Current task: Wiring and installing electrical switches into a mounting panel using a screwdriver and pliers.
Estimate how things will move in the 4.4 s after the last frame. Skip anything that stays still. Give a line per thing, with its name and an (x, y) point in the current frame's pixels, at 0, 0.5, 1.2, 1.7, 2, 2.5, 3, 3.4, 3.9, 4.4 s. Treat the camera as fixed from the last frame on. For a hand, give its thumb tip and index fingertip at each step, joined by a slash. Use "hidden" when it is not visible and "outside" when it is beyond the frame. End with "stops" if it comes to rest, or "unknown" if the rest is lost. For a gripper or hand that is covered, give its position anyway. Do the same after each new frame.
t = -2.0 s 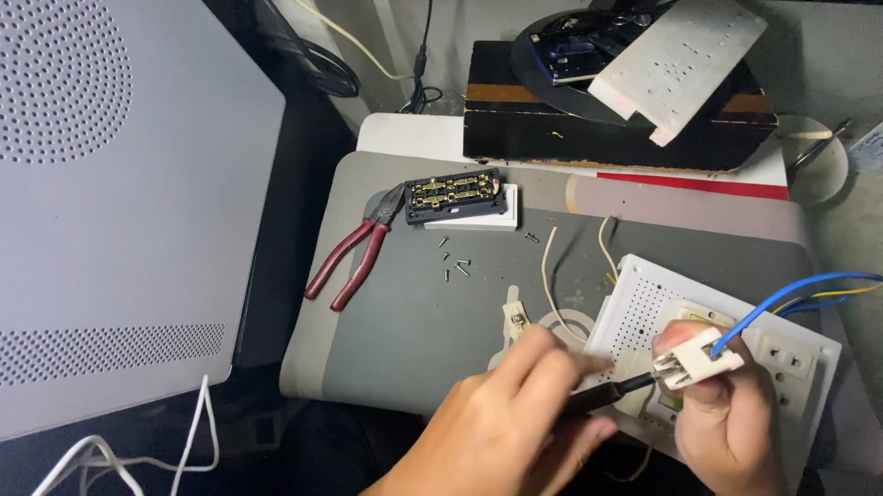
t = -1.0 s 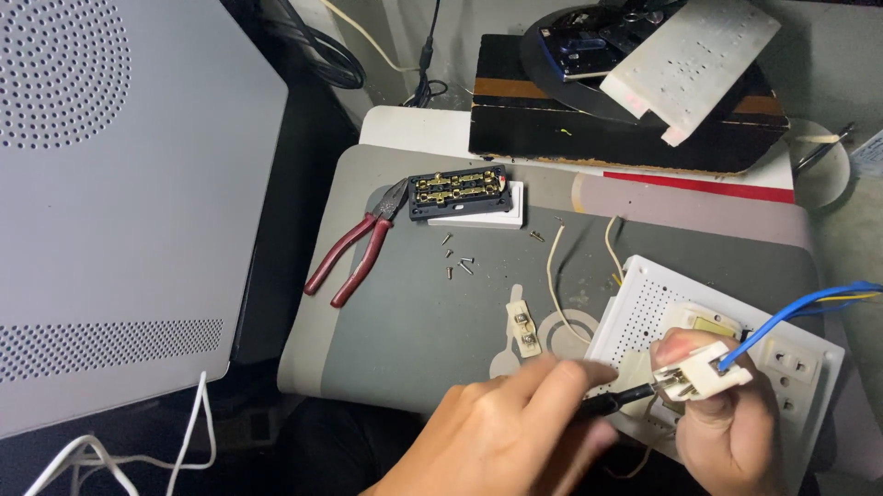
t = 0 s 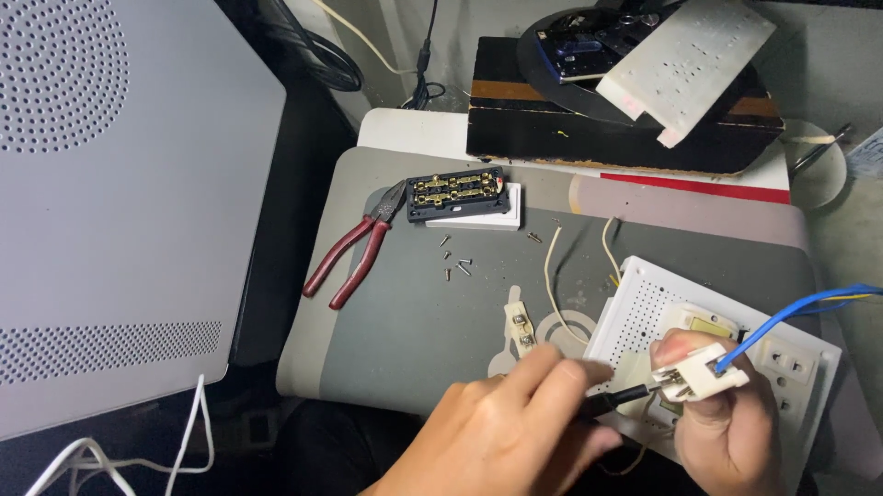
black precision screwdriver: (600, 404) (612, 401) (616, 400) (616, 403) (615, 402) (616, 403) (616, 402) (610, 406) (415, 280) hidden
white fuse holder with blue and cream wires: (698, 375) (705, 375) (704, 377) (700, 380) (698, 380) (699, 379) (697, 377) (706, 371) (742, 365) (732, 363)
long metal screw: hidden hidden hidden hidden hidden hidden hidden (669, 386) (431, 260) (439, 272)
left hand: (614, 437)/(594, 382) (591, 418)/(600, 390) (594, 418)/(594, 396) (593, 425)/(586, 406) (566, 436)/(578, 414) (593, 426)/(590, 406) (578, 429)/(583, 407) (601, 430)/(600, 402) (393, 303)/(413, 275) (397, 312)/(417, 268)
right hand: (710, 394)/(669, 356) (715, 394)/(669, 358) (714, 390)/(665, 362) (711, 395)/(664, 366) (706, 396)/(661, 364) (706, 393)/(662, 366) (703, 392)/(661, 364) (712, 383)/(669, 359) (757, 390)/(680, 361) (743, 374)/(687, 363)

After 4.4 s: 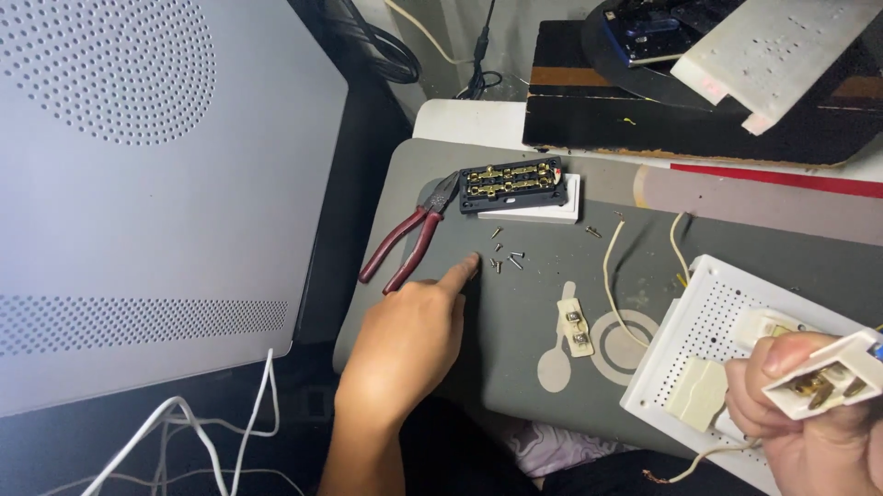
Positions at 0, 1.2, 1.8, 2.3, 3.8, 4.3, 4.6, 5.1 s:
black precision screwdriver: hidden (556, 287) (511, 295) (536, 274) (529, 273) (529, 273) (525, 277) hidden
white fuse holder with blue and cream wires: (828, 378) (783, 379) (801, 371) (785, 373) (757, 366) stops
short metal screw: (498, 248) (498, 248) (498, 248) (498, 248) (498, 248) (498, 248) (498, 248) (543, 290)
left hand: (451, 301)/(471, 258) (567, 301)/(557, 298) (483, 317)/(512, 283) (552, 284)/(518, 286) (512, 278)/(522, 264) (511, 279)/(520, 267) (506, 283)/(517, 271) (490, 301)/(523, 283)
right hand: (842, 390)/(769, 374) (790, 385)/(719, 396) (815, 372)/(737, 385) (805, 381)/(720, 386) (780, 378)/(702, 394) (782, 376)/(703, 389) (786, 377)/(705, 388) (780, 372)/(705, 391)

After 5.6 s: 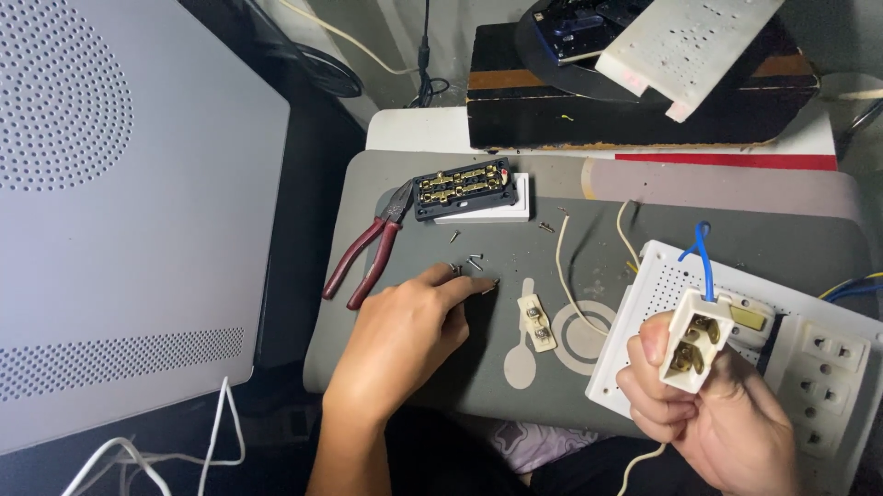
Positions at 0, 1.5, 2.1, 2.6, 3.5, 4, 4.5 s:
black precision screwdriver: hidden (473, 291) (482, 285) (498, 300) (630, 420) (632, 417) (626, 409)
white fuse holder with blue and cream wires: (695, 343) (680, 333) (680, 332) (693, 345) (716, 402) stops
short metal screw: (494, 285) (502, 280) (511, 277) (550, 308) (675, 406) (670, 407) hidden
left hand: (452, 307)/(486, 282) (454, 309)/(472, 286) (462, 304)/(480, 283) (473, 330)/(497, 301) (596, 412)/(623, 392) (606, 419)/(624, 390) (577, 410)/(623, 382)
right hand: (715, 351)/(652, 373) (701, 343)/(634, 355) (700, 340)/(635, 354) (715, 355)/(644, 367) (702, 421)/(661, 387) (703, 421)/(663, 388) (707, 420)/(666, 381)

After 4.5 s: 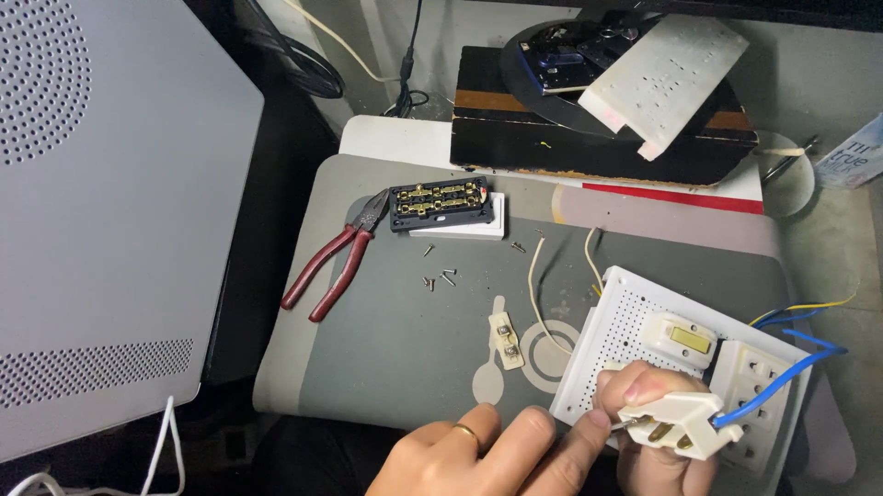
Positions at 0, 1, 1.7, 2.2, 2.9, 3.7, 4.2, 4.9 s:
black precision screwdriver: (608, 430) (589, 434) (587, 432) (581, 431) (583, 433) (583, 430) (577, 435) (588, 437)
white fuse holder with blue and cream wires: (677, 424) (666, 426) (658, 424) (655, 424) (653, 424) (651, 424) (653, 429) (664, 436)
left hand: (561, 431)/(606, 404) (566, 436)/(574, 423) (555, 437)/(570, 421) (551, 428)/(550, 418) (552, 434)/(561, 417) (556, 422)/(557, 419) (553, 433)/(545, 409) (583, 441)/(571, 430)
right hand: (677, 439)/(634, 401) (662, 439)/(623, 401) (653, 437)/(618, 399) (650, 440)/(617, 398) (646, 440)/(613, 400) (646, 443)/(613, 397) (646, 445)/(614, 400) (657, 442)/(621, 406)

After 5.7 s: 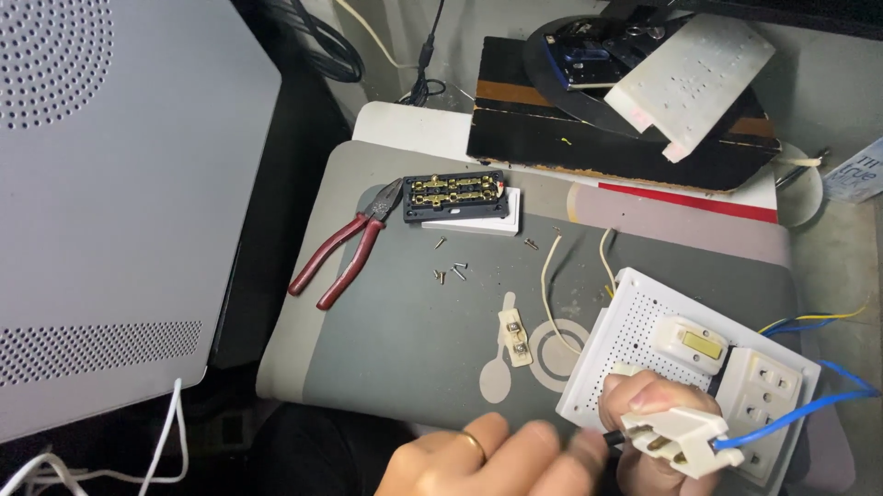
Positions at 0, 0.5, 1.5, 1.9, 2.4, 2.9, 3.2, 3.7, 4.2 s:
black precision screwdriver: (611, 440) (612, 440) (618, 432) (623, 425) (621, 412) (573, 366) (552, 334) (553, 322) (575, 362)
white fuse holder with blue and cream wires: (680, 441) (688, 441) (677, 430) (679, 429) (663, 391) (583, 404) (567, 374) (566, 365) (579, 390)
left hand: (603, 441)/(591, 438) (595, 444)/(593, 408) (561, 437)/(585, 411) (579, 428)/(600, 420) (560, 417)/(591, 403) (613, 408)/(616, 349) (584, 368)/(588, 340) (579, 354)/(584, 330) (609, 407)/(603, 360)
right hand: (668, 439)/(640, 412) (670, 426)/(650, 413) (677, 446)/(636, 408) (668, 442)/(639, 403) (669, 411)/(618, 377) (590, 398)/(559, 448) (594, 390)/(564, 441) (586, 399)/(593, 396) (598, 404)/(604, 414)

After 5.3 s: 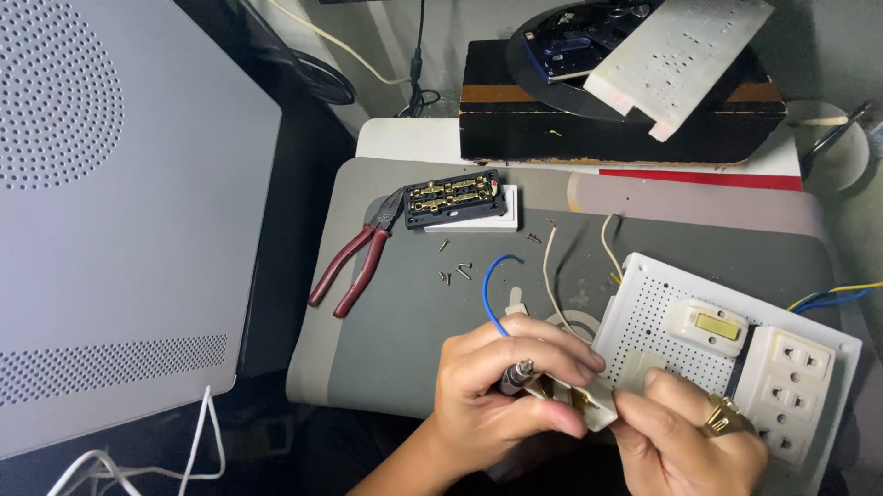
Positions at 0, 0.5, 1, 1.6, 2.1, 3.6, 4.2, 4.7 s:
black precision screwdriver: (513, 378) (517, 389) (552, 370) (403, 277) (398, 302) stops
white fuse holder with blue and cream wires: (573, 398) (578, 403) (582, 383) (681, 351) (696, 360) (622, 308) (613, 303) (607, 307)
left hand: (584, 428)/(579, 378) (595, 443)/(586, 392) (598, 417)/(617, 353) (408, 285)/(388, 254) (720, 483)/outside (630, 343)/(655, 288) (628, 332)/(647, 282) (623, 338)/(633, 288)
right hand: (611, 393)/(615, 401) (608, 395)/(612, 407) (580, 406)/(550, 393) (689, 344)/(647, 345) (705, 350)/(661, 349) (699, 285)/(698, 259) (694, 275)/(697, 269) (691, 280)/(683, 266)

